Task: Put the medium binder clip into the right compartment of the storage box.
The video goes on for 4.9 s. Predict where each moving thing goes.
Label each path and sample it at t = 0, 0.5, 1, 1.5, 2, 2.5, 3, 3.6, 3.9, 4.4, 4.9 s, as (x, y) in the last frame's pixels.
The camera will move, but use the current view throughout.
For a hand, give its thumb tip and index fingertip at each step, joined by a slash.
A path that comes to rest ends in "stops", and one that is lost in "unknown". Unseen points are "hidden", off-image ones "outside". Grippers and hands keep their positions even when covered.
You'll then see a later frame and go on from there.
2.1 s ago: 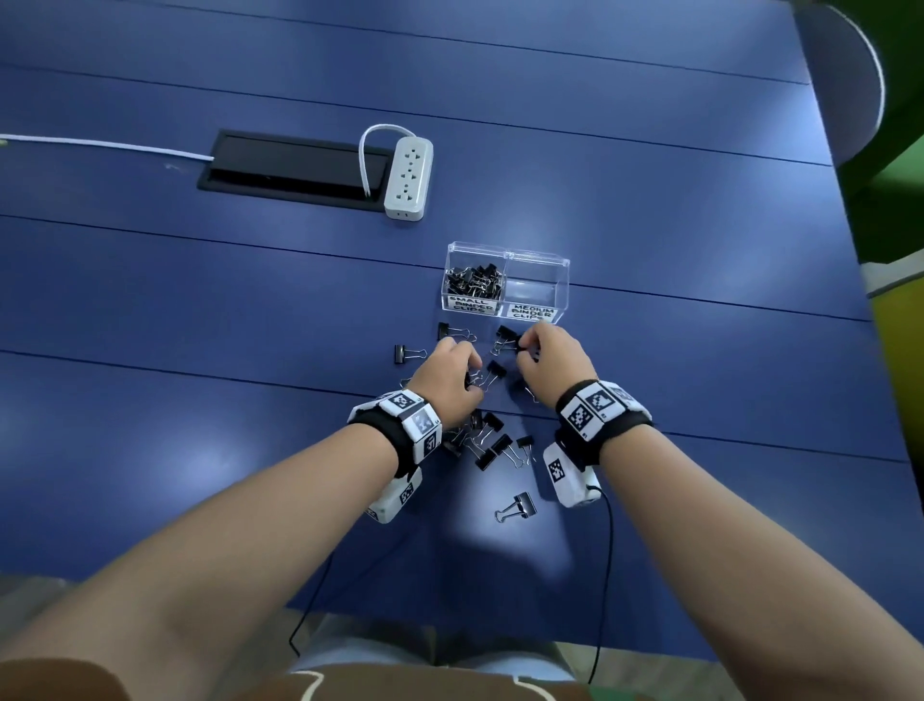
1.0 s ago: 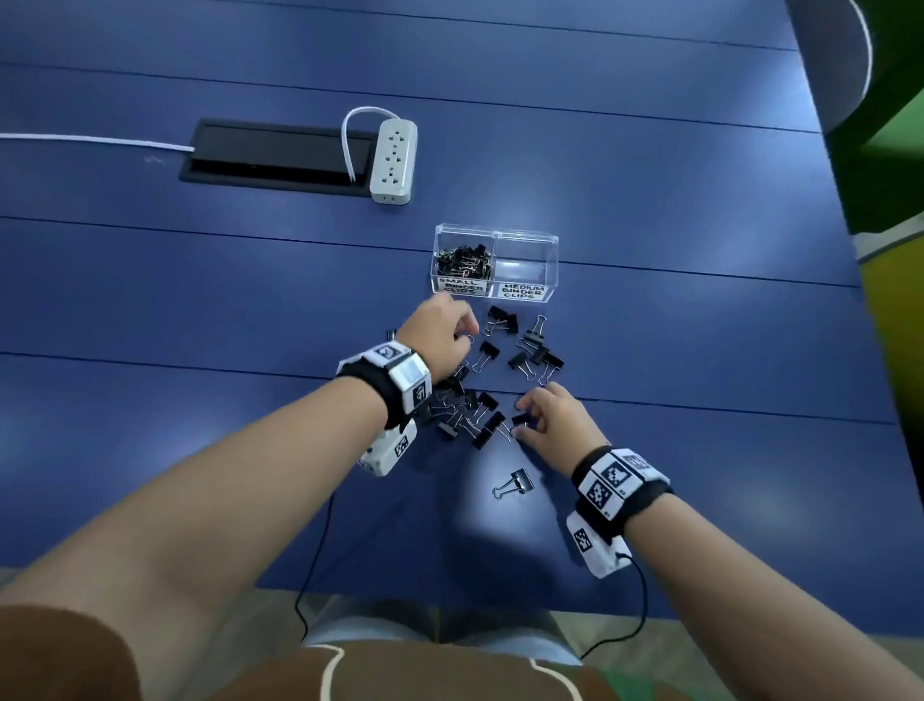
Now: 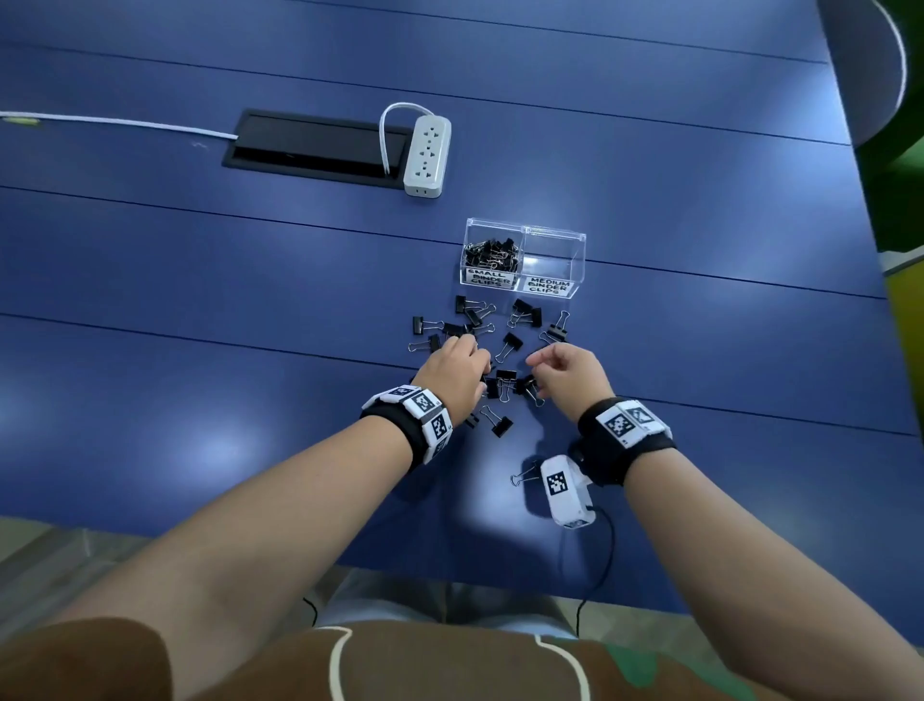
black small binder clip: hidden hidden hidden hidden hidden hidden hidden (560, 331) (536, 299) (492, 241) hidden
left hand: (483, 380)/(484, 365) (480, 375)/(485, 370) (453, 300)/(458, 299) (486, 232)/(495, 228) (476, 346)/(476, 320) (512, 358)/(524, 335) (483, 339)/(498, 327) (431, 327)/(441, 314) (438, 349)/(441, 326) (437, 360)/(432, 317) (441, 371)/(435, 334)
right hand: (542, 370)/(529, 367) (519, 355)/(516, 355) (512, 245)/(506, 245) (496, 364)/(499, 360) (582, 325)/(581, 330) (553, 351)/(556, 348) (537, 343)/(534, 337) (569, 342)/(576, 338) (546, 350)/(540, 348) (498, 245)/(491, 237) (482, 378)/(471, 373)

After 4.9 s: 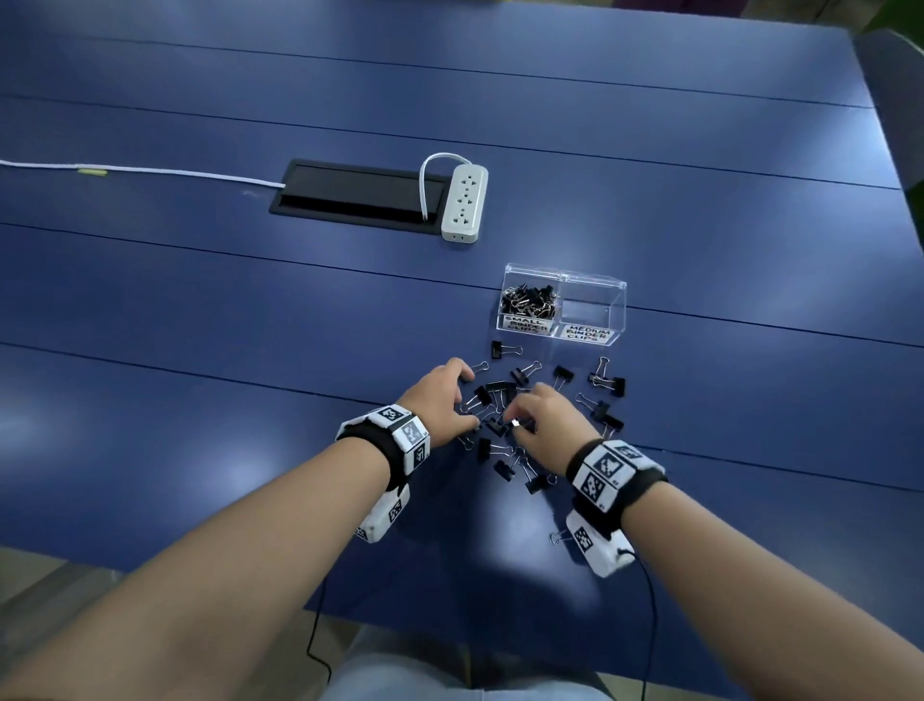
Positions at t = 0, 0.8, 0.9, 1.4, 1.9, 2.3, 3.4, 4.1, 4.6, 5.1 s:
black medium binder clip: hidden (538, 484) (538, 484) (548, 466) (558, 449) stops
black medium binder clip: hidden (584, 459) (584, 459) (583, 460) (587, 430) (611, 290) hidden hidden hidden hidden
left hand: (477, 420)/(472, 381) (524, 486)/(527, 461) (535, 494)/(544, 467) (553, 475)/(546, 448) (553, 447)/(553, 425) (545, 445)/(545, 430) (596, 300)/(599, 290) (548, 417)/(550, 407) (558, 385)/(571, 349) (567, 386)/(561, 371)
right hand: (520, 428)/(508, 422) (637, 499)/(623, 473) (634, 498)/(618, 476) (575, 473)/(585, 451) (588, 439)/(591, 424) (610, 296)/(610, 284) (619, 395)/(616, 389) (619, 361)/(601, 350) (612, 395)/(607, 385) (617, 445)/(610, 424)

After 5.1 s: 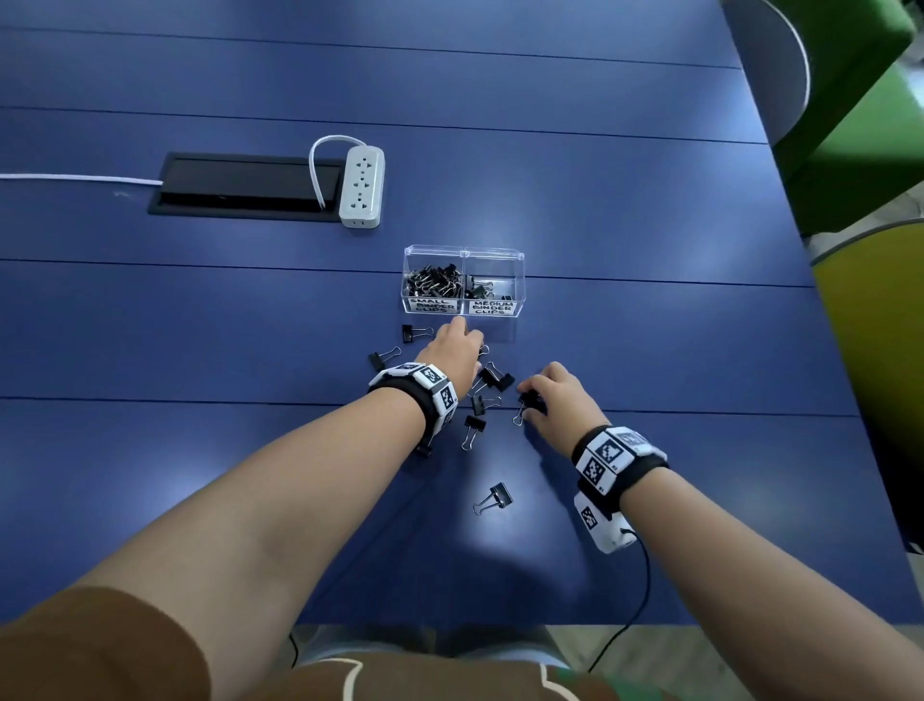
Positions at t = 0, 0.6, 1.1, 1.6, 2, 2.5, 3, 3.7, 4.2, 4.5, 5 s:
black medium binder clip: (497, 497) (497, 497) (497, 497) (497, 497) (497, 497) (497, 497) (497, 497) (497, 497) (494, 495) (512, 474) (473, 385)
black medium binder clip: (474, 426) (474, 426) (474, 426) (474, 426) (474, 426) (469, 427) (473, 400) hidden hidden hidden hidden
black medium binder clip: (528, 400) (529, 293) hidden hidden hidden hidden hidden hidden hidden hidden hidden
left hand: (478, 361)/(471, 347) (471, 371)/(467, 364) (485, 276)/(481, 271) (488, 315)/(495, 305) (480, 386)/(482, 376) (418, 360)/(426, 346) (437, 358)/(439, 346) (469, 317)/(473, 307) (501, 303)/(507, 296) (481, 434)/(494, 419) (434, 399)/(431, 388)
right hand: (529, 411)/(522, 392) (519, 296)/(515, 290) (530, 280)/(515, 272) (513, 388)/(502, 377) (517, 395)/(524, 390) (475, 406)/(453, 397) (477, 402)/(471, 395) (514, 280)/(504, 269) (504, 497)/(486, 477) (513, 486)/(504, 469) (470, 396)/(455, 386)

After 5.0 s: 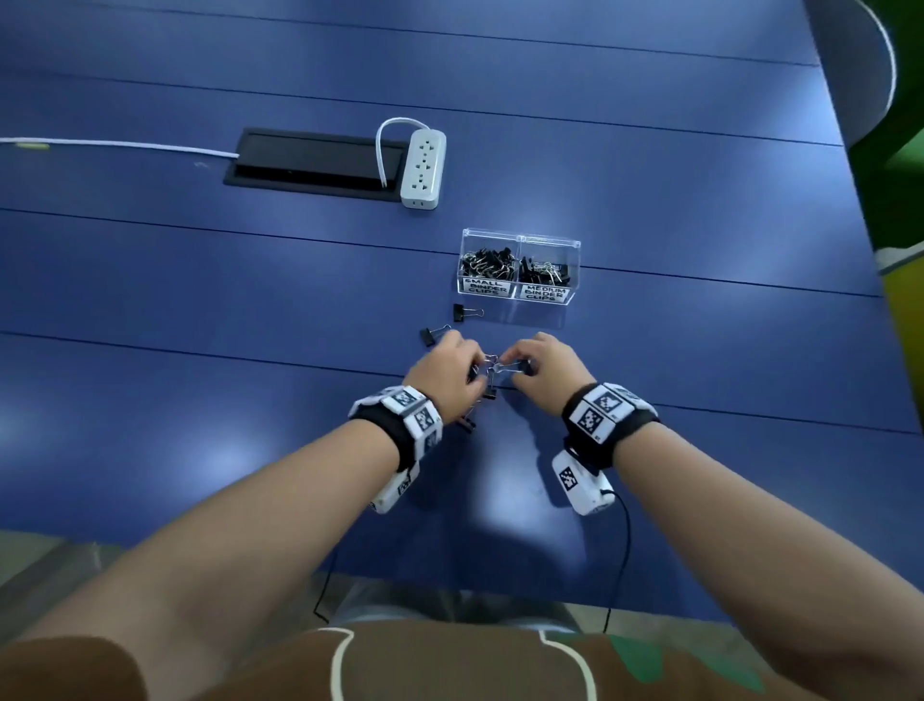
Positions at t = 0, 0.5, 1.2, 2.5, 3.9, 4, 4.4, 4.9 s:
black medium binder clip: (520, 367) (492, 392) hidden hidden hidden hidden hidden hidden
black medium binder clip: (430, 335) (430, 333) (434, 306) hidden hidden hidden hidden hidden
black medium binder clip: hidden hidden hidden hidden (493, 344) (503, 329) (557, 249) hidden
black medium binder clip: hidden (456, 348) (456, 348) (456, 348) (453, 348) (452, 348) (475, 321) (552, 246)
left hand: (483, 376)/(480, 366) (428, 341)/(424, 322) (435, 313)/(432, 300) (429, 351)/(437, 345) (455, 359)/(445, 346) (457, 358)/(446, 343) (479, 333)/(473, 317) (556, 256)/(554, 246)
right hand: (518, 376)/(503, 366) (494, 395)/(488, 389) (503, 307)/(493, 297) (504, 329)/(486, 322) (483, 354)/(494, 342) (498, 340)/(509, 328) (551, 258)/(563, 244) (568, 349)/(554, 348)

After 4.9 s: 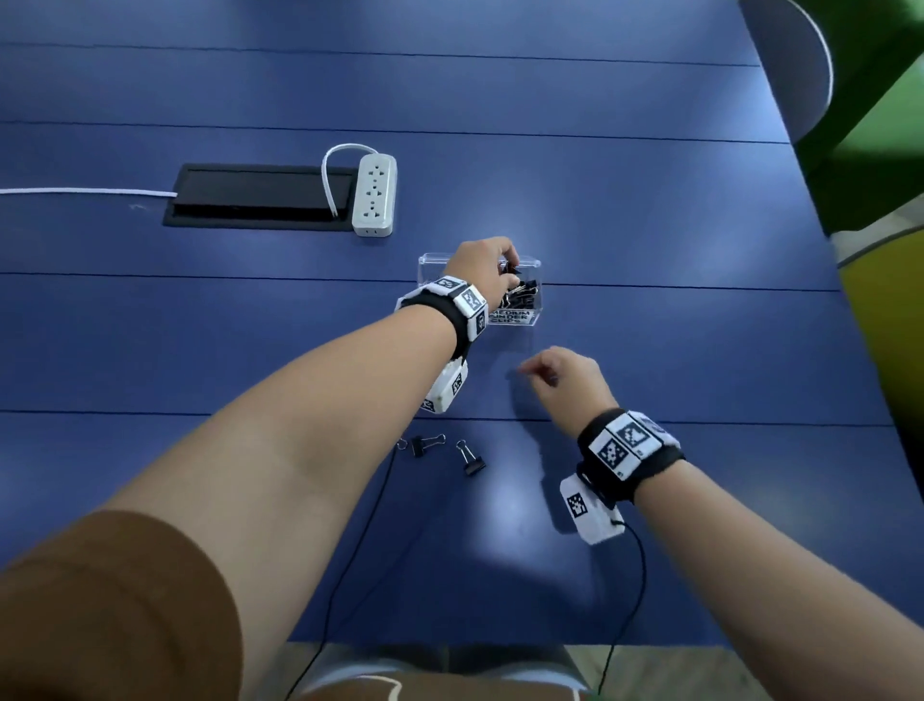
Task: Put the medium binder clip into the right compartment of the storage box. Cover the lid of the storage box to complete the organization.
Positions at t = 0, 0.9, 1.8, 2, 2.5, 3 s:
black medium binder clip: (474, 463) (437, 444) (500, 343) (522, 277) hidden hidden
left hand: (515, 279)/(513, 269) (384, 440)/(404, 414) (414, 356)/(414, 350) (416, 359)/(413, 351) (463, 335)/(459, 330) (510, 284)/(498, 265)
right hand: (536, 376)/(522, 375) (436, 454)/(422, 425) (496, 351)/(500, 339) (517, 286)/(523, 276) (514, 286)/(513, 284) (551, 270)/(542, 271)

